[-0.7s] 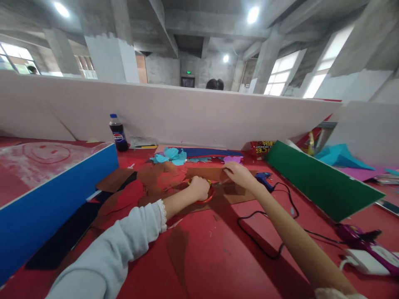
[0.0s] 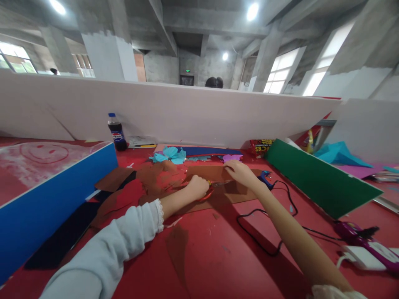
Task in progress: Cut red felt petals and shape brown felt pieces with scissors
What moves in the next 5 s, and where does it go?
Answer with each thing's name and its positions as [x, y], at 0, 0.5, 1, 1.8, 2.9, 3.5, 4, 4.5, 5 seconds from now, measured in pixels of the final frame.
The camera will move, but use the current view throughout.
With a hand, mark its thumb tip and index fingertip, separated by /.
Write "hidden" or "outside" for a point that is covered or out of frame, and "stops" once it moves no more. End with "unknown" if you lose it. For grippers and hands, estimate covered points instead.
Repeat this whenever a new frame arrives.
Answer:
scissors with yellow and red handles: [212, 185] [215, 181] [216, 180] [217, 183] [213, 195] [206, 190] [207, 186] [208, 186] [210, 187]
long brown felt strip: [216, 174] [218, 173] [218, 171] [218, 172] [223, 182] [215, 178] [214, 172] stops
left hand: [207, 191]/[205, 189] [212, 188]/[208, 186] [212, 186]/[209, 184] [213, 187]/[210, 187] [210, 198]/[205, 195] [205, 193]/[198, 191] [202, 190]/[200, 185] [204, 191]/[201, 188] [208, 191]/[204, 190]
right hand: [228, 168]/[224, 169] [228, 167]/[224, 168] [228, 167]/[224, 168] [227, 167]/[223, 168] [237, 175]/[233, 176] [229, 173]/[223, 173] [229, 169]/[224, 168] stops

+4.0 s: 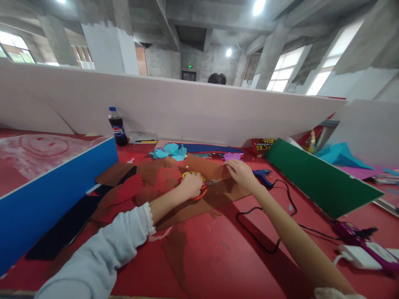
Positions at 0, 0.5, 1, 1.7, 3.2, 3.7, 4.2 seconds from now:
scissors with yellow and red handles: [206, 184] [207, 184] [209, 185] [209, 185] [215, 183] stops
left hand: [201, 188]/[199, 182] [203, 188]/[200, 185] [207, 189]/[203, 187] [203, 189]/[200, 187] [215, 186]/[210, 181] [217, 184]/[213, 183] [218, 185]/[213, 183]

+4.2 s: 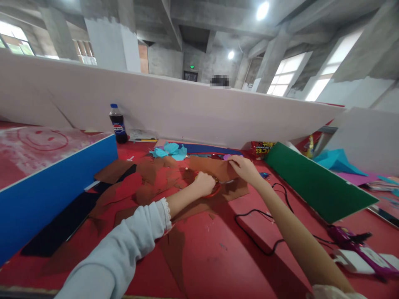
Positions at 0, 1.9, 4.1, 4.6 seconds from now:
scissors with yellow and red handles: [218, 184] hidden [192, 195] [192, 195]
long brown felt strip: [218, 169] [218, 168] [231, 164] [219, 193]
right hand: [232, 162]/[226, 161] [226, 159]/[219, 162] [236, 150]/[230, 154] [235, 185]/[235, 190]

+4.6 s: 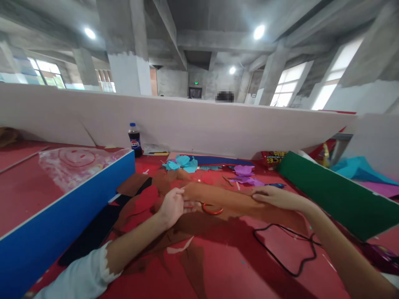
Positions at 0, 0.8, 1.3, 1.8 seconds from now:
long brown felt strip: [240, 203] [222, 231] [231, 236] [231, 236]
left hand: [186, 192]/[195, 191] [173, 202]/[177, 199] [169, 209]/[173, 200] [165, 198]/[173, 191]
right hand: [254, 196]/[253, 201] [196, 223]/[192, 207] [193, 233]/[192, 229] [200, 216]/[198, 216]

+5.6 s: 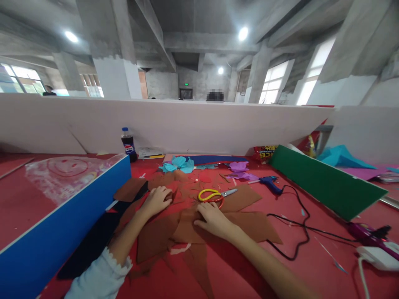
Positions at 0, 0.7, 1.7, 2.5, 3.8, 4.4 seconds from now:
red felt petal: [144, 202] [144, 202] [145, 208] hidden [196, 217] [196, 214]
left hand: [170, 200]/[173, 195] [142, 188]/[149, 186] [157, 201]/[155, 190] [137, 173]/[136, 173] [189, 205]/[189, 199] [189, 201]/[190, 194]
right hand: [197, 223]/[199, 216] [198, 216]/[197, 216] [198, 216]/[197, 216] [201, 209]/[198, 210] [206, 198]/[209, 206] [201, 202]/[196, 205]

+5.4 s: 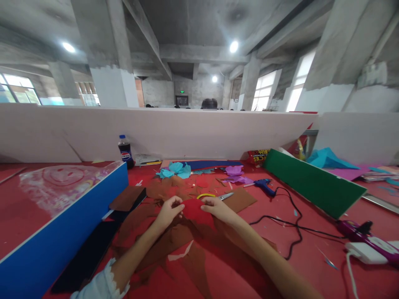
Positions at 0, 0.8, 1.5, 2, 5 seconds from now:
long brown felt strip: [224, 230] [223, 228] [223, 228] [222, 227] [214, 197]
red felt petal: [196, 211] [193, 209] [193, 210] [194, 211] [200, 172]
right hand: [201, 207]/[200, 209] [204, 208]/[202, 207] [203, 211]/[210, 210] [201, 210]/[201, 209] [207, 171]/[207, 172]

